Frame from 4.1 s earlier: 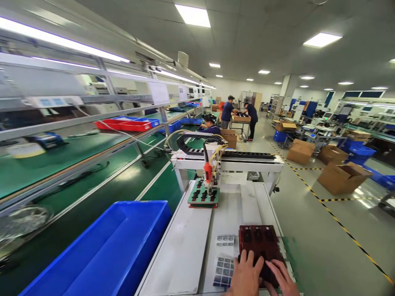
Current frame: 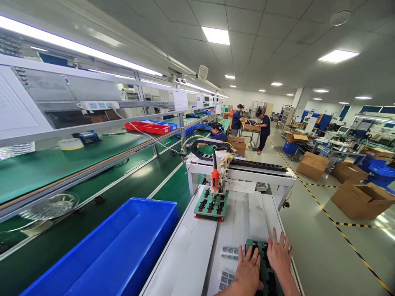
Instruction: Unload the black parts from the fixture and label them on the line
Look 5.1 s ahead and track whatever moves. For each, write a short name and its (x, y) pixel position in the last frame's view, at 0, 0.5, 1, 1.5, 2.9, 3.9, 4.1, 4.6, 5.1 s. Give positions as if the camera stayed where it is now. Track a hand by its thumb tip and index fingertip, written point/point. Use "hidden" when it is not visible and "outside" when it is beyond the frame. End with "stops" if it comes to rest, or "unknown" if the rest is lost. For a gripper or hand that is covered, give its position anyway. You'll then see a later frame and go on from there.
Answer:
green slotted fixture cover plate: (262, 265) (263, 274) (273, 283) (279, 284) stops
sheet of silver labels: (226, 281) (226, 281) (226, 281) (226, 281) outside (233, 294) outside (234, 295) outside
left hand: (267, 286)/(262, 256) outside/(262, 259) outside/(256, 269) outside (231, 290)/(231, 283) (234, 282)/(228, 290) (237, 291)/(232, 294) (232, 285)/(228, 288) (233, 284)/(228, 289)
right hand: (272, 239)/(275, 230) (272, 259)/(280, 249) outside/(298, 293) outside outside outside/(238, 295) outside/(247, 271) (243, 294)/(247, 267) (245, 293)/(253, 266)

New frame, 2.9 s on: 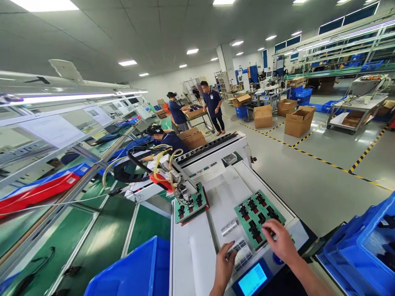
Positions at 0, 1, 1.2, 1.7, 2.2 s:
left hand: (236, 248)/(236, 242) (231, 244)/(232, 251) (235, 248)/(235, 251) (228, 249)/(229, 251) (229, 248)/(230, 252)
right hand: (264, 230)/(261, 228) (243, 247)/(238, 249) (244, 245)/(237, 229) (241, 244)/(235, 227) (242, 242)/(239, 223)

